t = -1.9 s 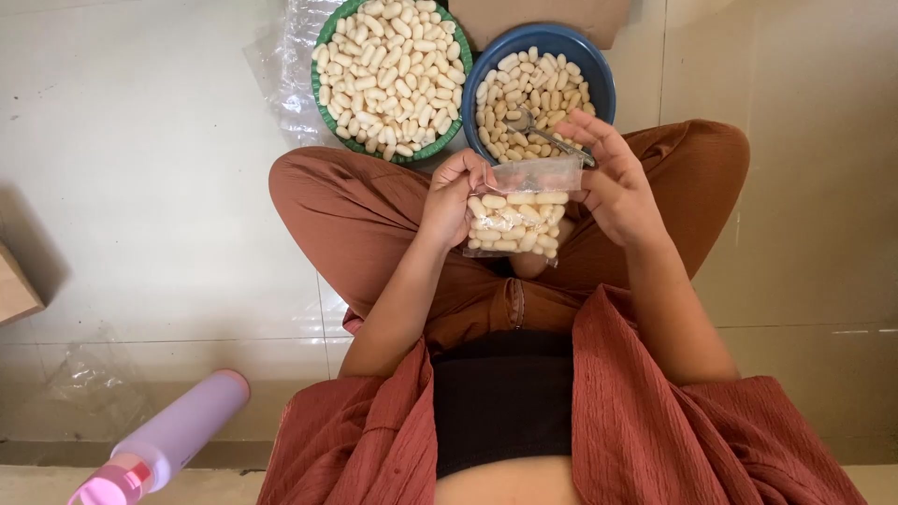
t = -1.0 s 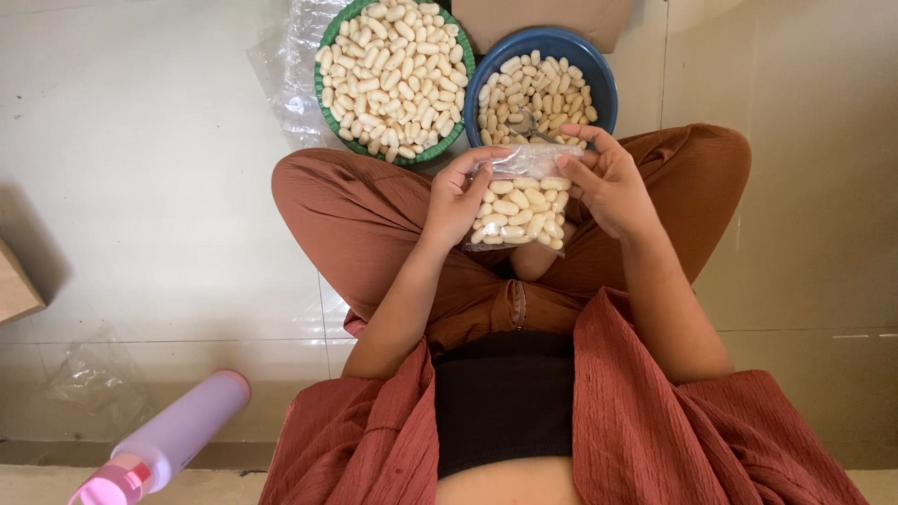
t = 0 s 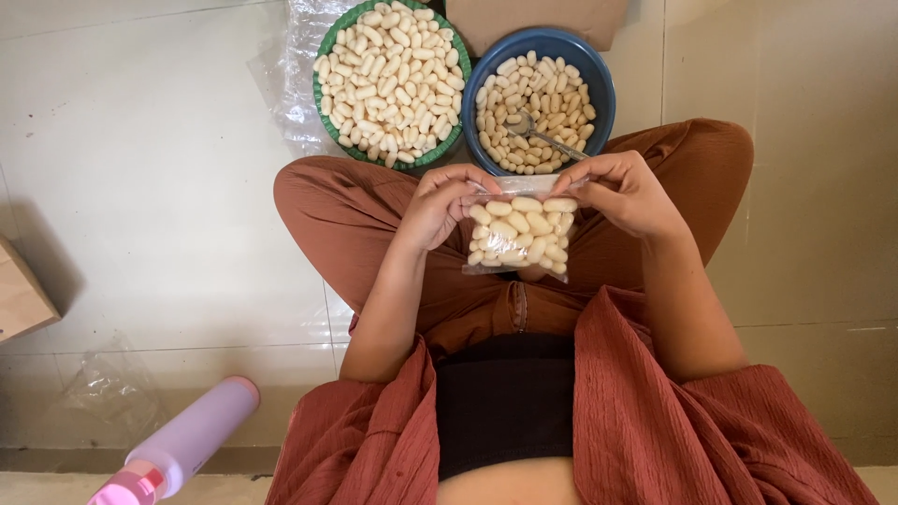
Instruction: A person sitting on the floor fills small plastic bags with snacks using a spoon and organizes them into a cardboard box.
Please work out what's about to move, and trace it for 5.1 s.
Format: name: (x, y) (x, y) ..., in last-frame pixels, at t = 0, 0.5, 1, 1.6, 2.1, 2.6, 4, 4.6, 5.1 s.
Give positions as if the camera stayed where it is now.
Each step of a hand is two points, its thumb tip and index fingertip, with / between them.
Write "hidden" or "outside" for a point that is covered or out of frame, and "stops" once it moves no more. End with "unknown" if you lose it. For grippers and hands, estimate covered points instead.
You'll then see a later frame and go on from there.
clear plastic bag filled with snacks: (521, 229) (518, 225) (530, 214) (526, 146) (523, 116) (513, 148) (522, 242) (532, 204) (530, 235)
left hand: (473, 180)/(491, 183) (481, 187)/(490, 158) (478, 178)/(490, 177) (484, 176)/(491, 174) (482, 151)/(461, 131) (472, 158)/(481, 148) (501, 229)/(497, 222) (502, 198)/(501, 191) (487, 214)/(495, 206)
right hand: (570, 185)/(561, 186) (557, 185)/(549, 169) (576, 159)/(549, 168) (556, 169)/(559, 149) (567, 150)/(558, 140) (562, 157)/(553, 146) (529, 225)/(525, 217) (558, 186)/(556, 168) (548, 200)/(526, 196)

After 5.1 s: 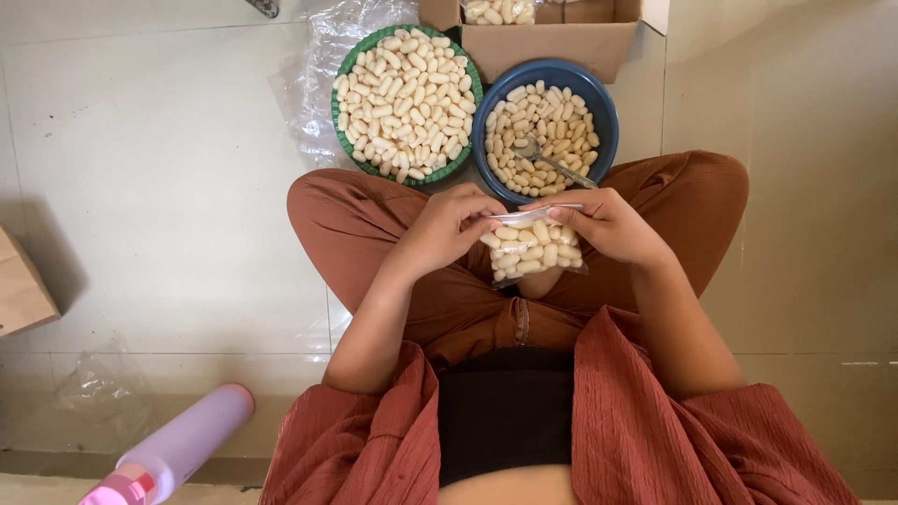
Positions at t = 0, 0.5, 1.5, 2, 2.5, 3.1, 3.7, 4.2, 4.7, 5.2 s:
clear plastic bag filled with snacks: (535, 245) (544, 242) (515, 183) (552, 133) outside (581, 7) (579, 13) (583, 3) outside outside
left hand: (494, 225)/(503, 217) (487, 249)/(519, 205) (519, 206)/(518, 219) (540, 147)/(520, 95) (564, 70)/outside (563, 118)/(562, 64) (534, 122)/(532, 69) (495, 120)/(486, 73) (310, 85)/(286, 52) (293, 136)/(281, 124)
right hand: (553, 213)/(532, 209) (561, 197)/(543, 197) (508, 238)/(530, 159) (561, 164)/(572, 98) outside outside (616, 19)/outside (614, 5)/outside outside (296, 72)/(269, 52)

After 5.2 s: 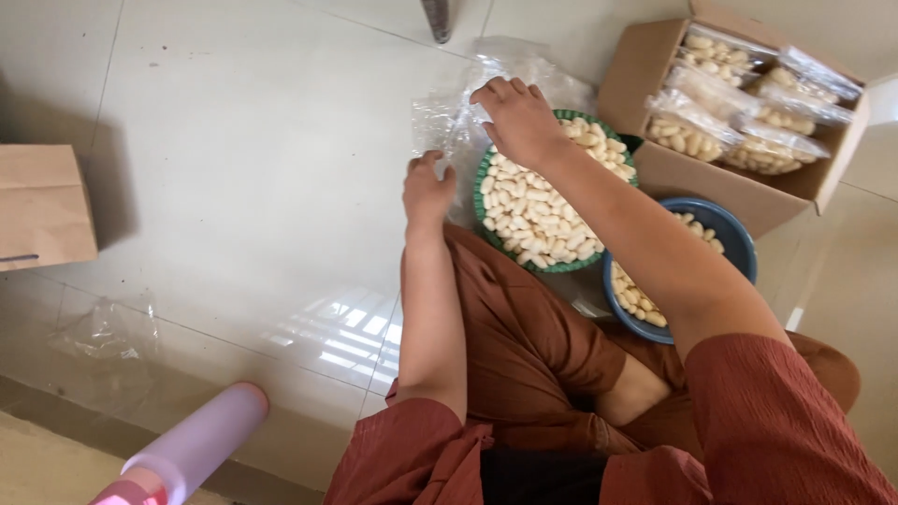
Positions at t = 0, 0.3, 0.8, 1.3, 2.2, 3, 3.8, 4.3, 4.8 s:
empty clear plastic bag: hidden (453, 134) (455, 133) (613, 259) (760, 325) (701, 344) (679, 357) (681, 381) (687, 389)
left hand: (449, 171)/(441, 155) (463, 174)/(441, 155) (455, 163)/(454, 160) (555, 226)/(557, 211) (700, 362)/(707, 343) (665, 343)/(692, 331) (658, 328)/(673, 327) (676, 411)/(701, 421) (659, 438)/(663, 427)
right hand: (492, 125)/(478, 100) (485, 132)/(469, 128) (476, 123)/(476, 123) (725, 233)/(739, 215) (719, 361)/(739, 366) (748, 363)/(749, 350) (732, 383)/(714, 371) (709, 349)/(693, 355) (698, 345)/(686, 349)

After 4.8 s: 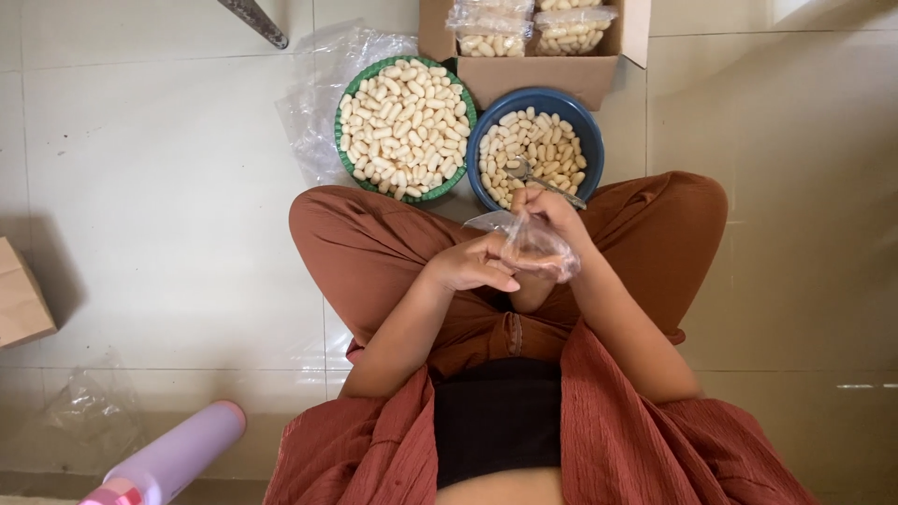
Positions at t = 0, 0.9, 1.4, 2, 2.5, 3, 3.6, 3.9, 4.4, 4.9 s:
empty clear plastic bag: (529, 245) (514, 263) (501, 288) (472, 226) (510, 257) (545, 195) (505, 164) (498, 169) (507, 177) (516, 215)
left hand: (517, 295)/(514, 284) (476, 307)/(525, 292) (465, 323)/(496, 317) (434, 221)/(480, 215) (454, 285)/(536, 221) (515, 231)/(506, 225) (502, 219)/(498, 213) (462, 197)/(451, 181) (491, 201)/(478, 211) (477, 207)/(486, 202)
right hand: (530, 206)/(525, 214) (500, 213)/(497, 221) (474, 227)/(479, 242) (499, 210)/(484, 220) (552, 181)/(540, 209) (609, 146)/(586, 177) (518, 205)/(544, 164) (541, 187)/(528, 168) (526, 201)/(518, 164) (553, 182)/(555, 137)

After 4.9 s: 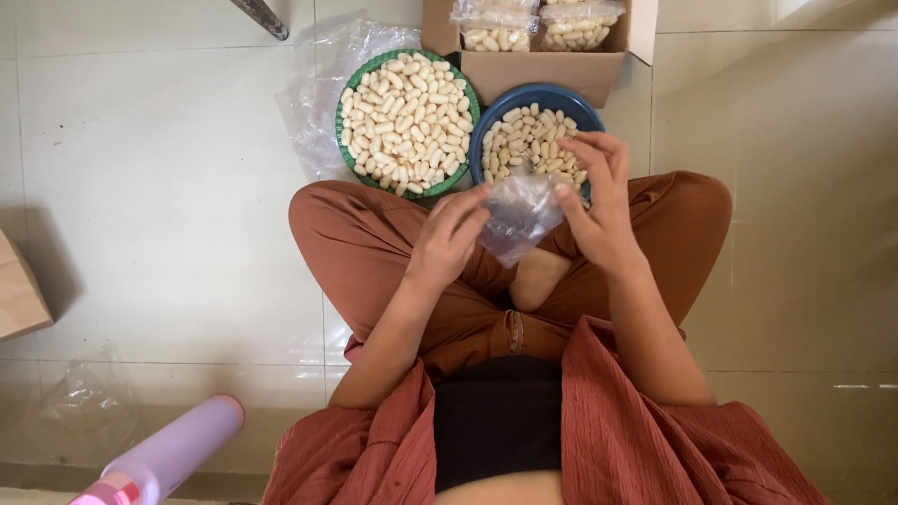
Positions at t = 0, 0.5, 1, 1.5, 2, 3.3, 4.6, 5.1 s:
empty clear plastic bag: (519, 216) (518, 246) (516, 248) (523, 249) (503, 180) (516, 214) (509, 219) (526, 267)
left hand: (480, 208)/(489, 203) (488, 211)/(485, 215) (488, 221)/(480, 233) (495, 229)/(489, 241) (463, 206)/(458, 215) (473, 181)/(474, 178) (483, 200)/(485, 195) (466, 232)/(498, 225)
right hand: (557, 183)/(560, 139) (534, 220)/(530, 184) (527, 202)/(526, 176) (533, 185)/(537, 197) (487, 242)/(522, 155) (570, 178)/(564, 165) (533, 214)/(514, 219) (569, 212)/(534, 224)

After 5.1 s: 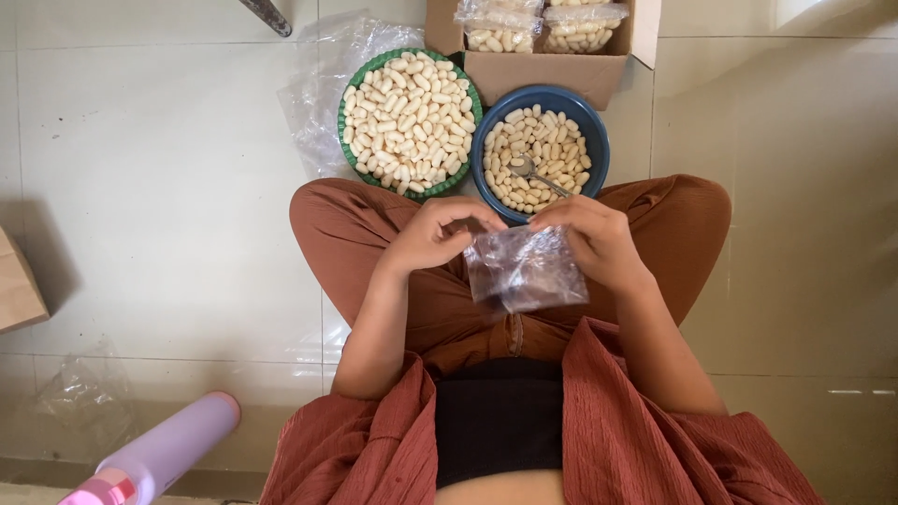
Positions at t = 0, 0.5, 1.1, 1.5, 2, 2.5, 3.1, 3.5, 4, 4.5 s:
empty clear plastic bag: (526, 267) (536, 270) (536, 262) (532, 255) (544, 209) (542, 213) (520, 170) (524, 174) (554, 154) (528, 172)
left hand: (467, 231)/(498, 225) (482, 241)/(467, 245) (482, 231)/(484, 229) (502, 232)/(501, 217) (515, 225)/(494, 188) (500, 239)/(502, 224) (478, 209)/(476, 200) (491, 209)/(476, 186) (490, 205)/(471, 188) (507, 229)/(495, 225)
right hand: (569, 212)/(535, 224) (564, 202)/(540, 205) (558, 195)/(543, 192) (555, 192)/(537, 185) (604, 169)/(586, 159) (605, 171)/(576, 165) (571, 188)/(562, 200) (527, 209)/(516, 211) (566, 189)/(552, 204) (549, 196)/(538, 212)

